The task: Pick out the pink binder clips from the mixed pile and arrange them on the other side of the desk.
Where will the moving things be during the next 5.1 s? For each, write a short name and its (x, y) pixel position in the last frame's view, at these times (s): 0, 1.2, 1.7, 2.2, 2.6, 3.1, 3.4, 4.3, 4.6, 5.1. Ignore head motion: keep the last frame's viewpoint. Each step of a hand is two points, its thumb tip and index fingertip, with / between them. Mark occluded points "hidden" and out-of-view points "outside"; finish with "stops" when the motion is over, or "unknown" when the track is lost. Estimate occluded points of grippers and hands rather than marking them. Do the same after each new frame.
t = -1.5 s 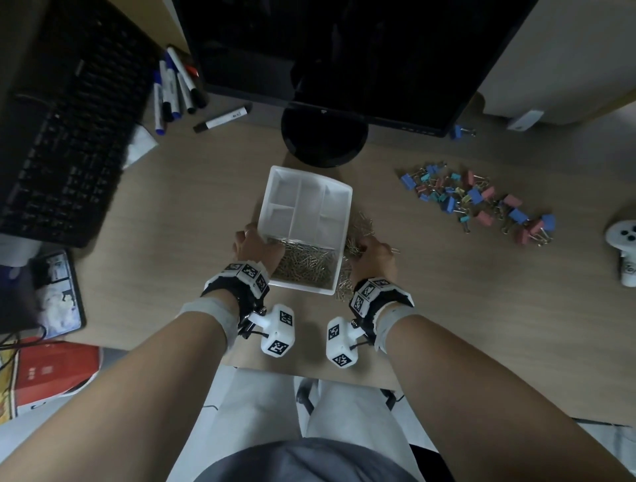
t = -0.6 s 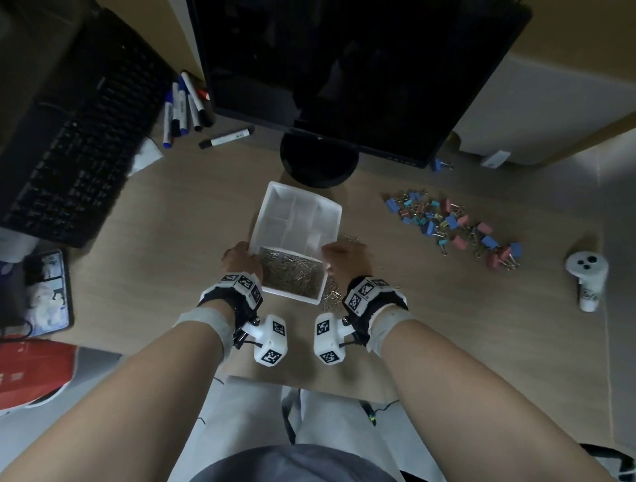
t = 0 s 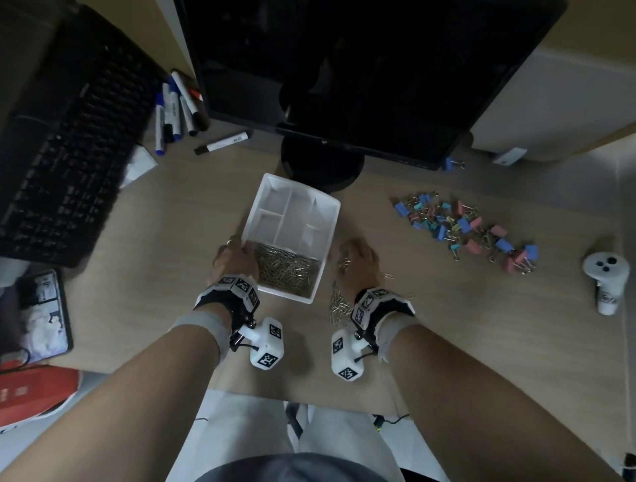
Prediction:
bunch of silver paper clips: (344, 273) (341, 292) (341, 292) (343, 291) (333, 290) (334, 281) (335, 280) (328, 269) (324, 281) (324, 281)
left hand: (248, 241)/(240, 244) (257, 277)/(236, 245) unknown
right hand: (343, 264)/(346, 243) (372, 288)/(367, 271) (396, 311)/(395, 314) (347, 304)/(350, 308) (315, 313)/(348, 273) (335, 289)/(337, 275) (339, 283)/(337, 274) (330, 259)/(343, 232) (321, 241)/(321, 229) (309, 242)/(312, 246)

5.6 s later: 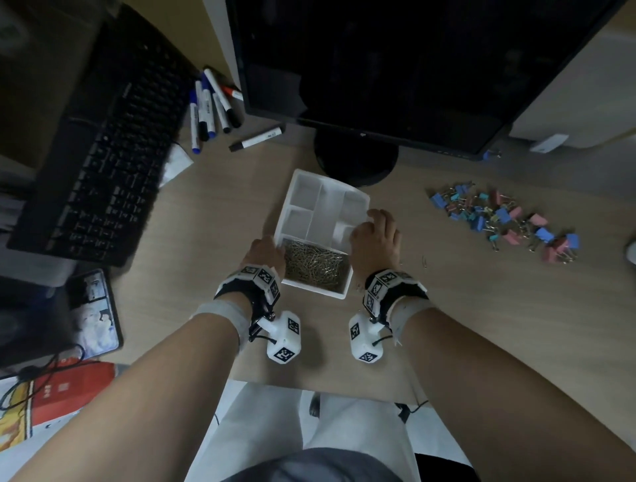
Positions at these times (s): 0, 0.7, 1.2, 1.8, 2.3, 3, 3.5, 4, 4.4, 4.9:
bunch of silver paper clips: (369, 275) (369, 275) (363, 265) (367, 274) (337, 265) (371, 276) (366, 281) (364, 278) (361, 273) (361, 269)
left hand: (282, 242)/(269, 241) (274, 252)/(266, 237) (272, 244)/(262, 244) (276, 245)/(264, 246) (275, 256)/(266, 251) (270, 263)/(260, 241) (271, 263)/(262, 242) (268, 264)/(261, 242) (274, 252)/(264, 249) (272, 252)/(261, 248)
right hand: (360, 238)/(362, 237) (385, 264)/(421, 254) (347, 283)/(361, 250) (364, 273)/(366, 272) (340, 261)/(342, 252) (368, 295)/(364, 302) (369, 298)/(383, 297) (369, 293)/(392, 270) (348, 297)/(377, 254) (368, 275)/(367, 266)

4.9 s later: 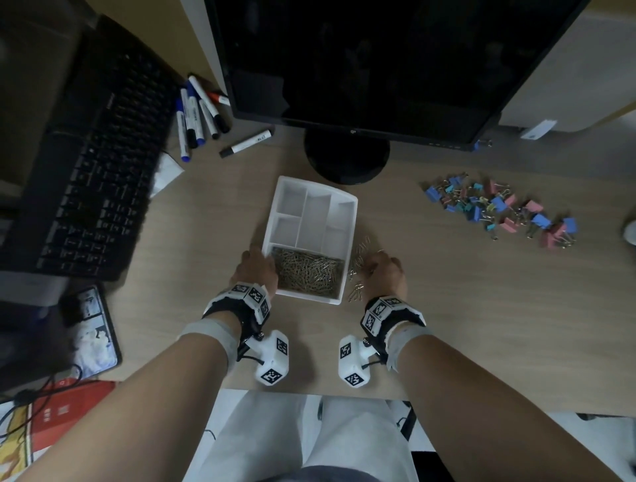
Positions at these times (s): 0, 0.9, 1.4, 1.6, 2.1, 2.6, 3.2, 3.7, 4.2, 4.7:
bunch of silver paper clips: (361, 267) (356, 276) (350, 267) (351, 267) (353, 275) (304, 266) (346, 286) (352, 285) (351, 284) (347, 280)
left hand: (269, 256)/(257, 252) (267, 257)/(254, 256) (257, 258)/(243, 243) (257, 259)/(243, 242) (259, 257)/(244, 243) (262, 257)/(246, 247) (256, 259)/(241, 245) (251, 265)/(235, 244) (254, 259)/(244, 249) (256, 259)/(244, 254)
right hand: (368, 273)/(366, 264) (359, 253)/(358, 248) (342, 270)/(362, 241) (347, 266)/(349, 256) (356, 269)/(352, 267) (304, 269)/(309, 260) (341, 261)/(336, 251) (363, 280)/(354, 269) (340, 293)/(373, 274) (346, 283)/(350, 279)

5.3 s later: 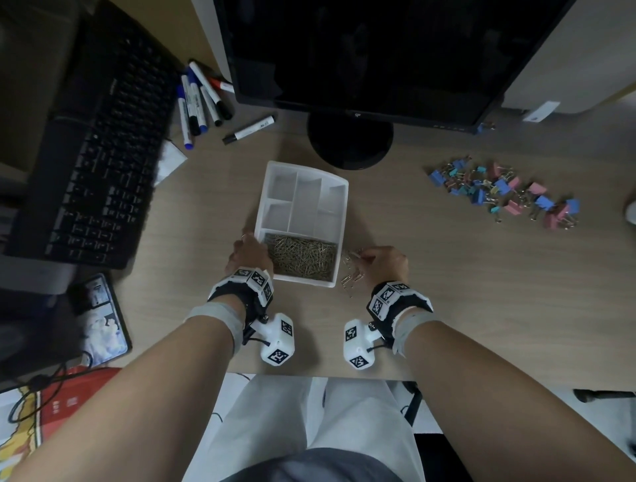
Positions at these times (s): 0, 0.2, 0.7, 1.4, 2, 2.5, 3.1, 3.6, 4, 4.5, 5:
bunch of silver paper clips: (353, 266) (352, 269) (351, 267) (348, 270) (323, 255) (356, 285) (350, 278) (352, 275) (332, 258) (305, 251) (342, 270)
right hand: (356, 258)/(356, 259) (346, 249)/(347, 256) (356, 244)/(354, 236) (349, 262)/(350, 260) (326, 258)/(329, 255) (355, 301)/(391, 282) (366, 283)/(360, 281) (359, 269)/(369, 275) (333, 260)/(330, 254) (311, 242)/(307, 245) (335, 274)/(362, 260)

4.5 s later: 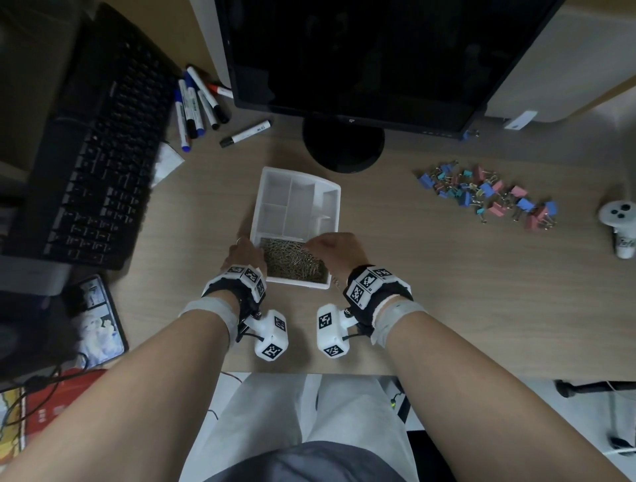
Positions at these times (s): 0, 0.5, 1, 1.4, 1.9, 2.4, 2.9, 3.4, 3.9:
bunch of silver paper clips: (303, 250) (337, 269) (337, 266) (338, 264) (339, 270) (337, 271) (336, 266) (343, 274) (343, 277)
right hand: (308, 242)/(305, 244) (331, 273)/(357, 260) (342, 270)/(339, 259) (341, 264)/(338, 259) (340, 257)/(355, 247) (336, 264)/(335, 263) (334, 252)/(339, 261) (350, 262)/(355, 261) (344, 275)/(345, 273)

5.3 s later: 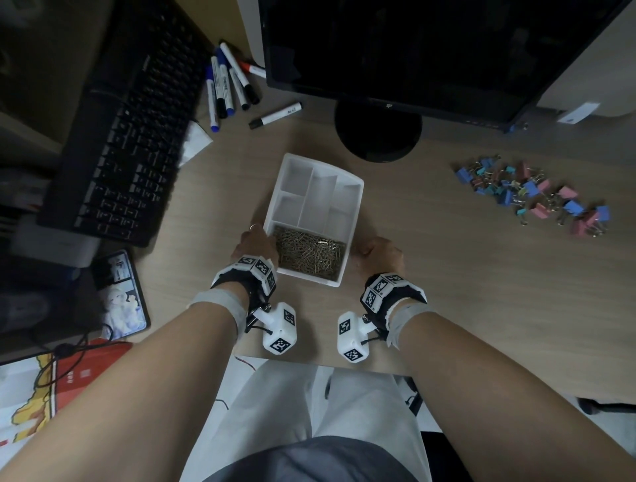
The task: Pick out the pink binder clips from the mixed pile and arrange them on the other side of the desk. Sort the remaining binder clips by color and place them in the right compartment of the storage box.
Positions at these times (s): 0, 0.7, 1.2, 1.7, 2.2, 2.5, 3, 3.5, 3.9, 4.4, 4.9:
white compartment storage box: (313, 220) (313, 220) (313, 220) (313, 220) (313, 220) (313, 220) (313, 220) (314, 222) (365, 238) (405, 232) (406, 234)
bunch of silver paper clips: (360, 255) (325, 251) (358, 260) (364, 259) (372, 256) (364, 255) (363, 253) (310, 254) (345, 263) (365, 252) (388, 240)
left hand: (271, 237)/(259, 231) (272, 236)/(258, 233) (271, 234)/(259, 234) (271, 236)/(258, 232) (271, 234)/(258, 233) (272, 234)/(260, 233) (271, 235)/(257, 233) (269, 241)/(262, 225) (312, 230)/(303, 225) (370, 213)/(338, 196) (477, 193)/(469, 182)
right hand: (359, 253)/(359, 252) (332, 258)/(333, 247) (350, 266)/(365, 247) (364, 258)/(364, 255) (359, 255)/(374, 252) (360, 255)/(366, 255) (361, 253)/(360, 261) (350, 242)/(347, 233) (408, 248)/(426, 220) (449, 242)/(453, 245) (549, 214)/(542, 207)

